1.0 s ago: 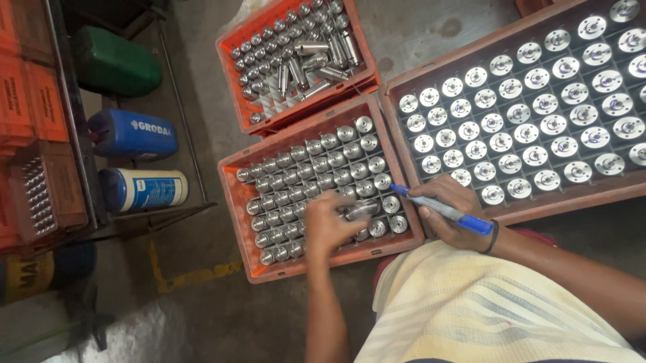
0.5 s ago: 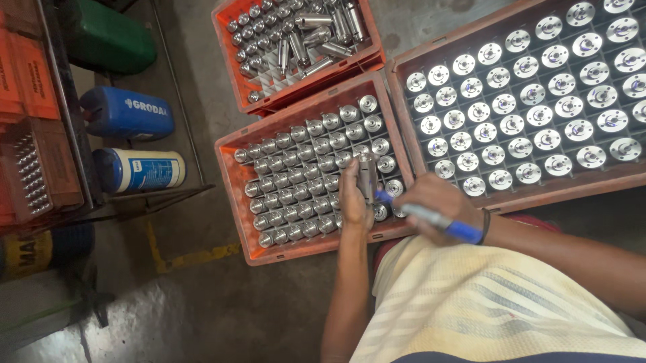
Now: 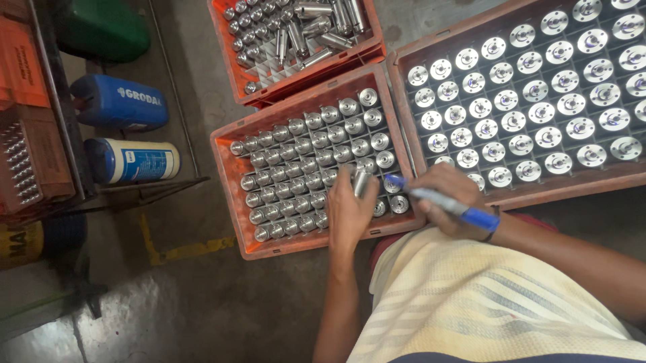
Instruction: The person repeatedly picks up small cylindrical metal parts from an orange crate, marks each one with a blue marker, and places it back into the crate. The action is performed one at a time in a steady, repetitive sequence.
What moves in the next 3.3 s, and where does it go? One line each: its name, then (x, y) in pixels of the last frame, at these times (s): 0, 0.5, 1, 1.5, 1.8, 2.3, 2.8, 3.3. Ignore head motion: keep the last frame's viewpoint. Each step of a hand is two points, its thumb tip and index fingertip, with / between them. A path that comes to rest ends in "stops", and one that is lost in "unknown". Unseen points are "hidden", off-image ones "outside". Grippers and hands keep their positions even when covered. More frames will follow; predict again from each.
blue marker: (444, 203) (454, 198) (454, 194) (463, 193) (437, 222) (433, 224) (455, 204) (446, 210)
cylindrical metal part: (360, 183) (380, 192) (377, 190) (373, 188) stops
cylindrical metal part: (392, 185) (392, 185) (392, 186) (387, 188) (363, 163) (379, 182) (391, 183) (391, 183)
cylindrical metal part: (378, 208) (378, 208) (378, 208) (378, 208) (378, 208) (378, 208) (374, 207) (346, 195)
left hand: (371, 180)/(355, 170) (391, 200)/(379, 183) (399, 195)/(387, 178) (396, 195)/(382, 181) (340, 148)/(366, 142) (376, 161)/(369, 153) (378, 201)/(373, 174) (353, 200)/(346, 185)
right hand: (420, 201)/(413, 190) (431, 194)/(423, 179) (432, 191)/(425, 177) (442, 187)/(434, 173) (416, 215)/(408, 201) (412, 223)/(404, 210) (433, 198)/(426, 185) (420, 206)/(413, 194)

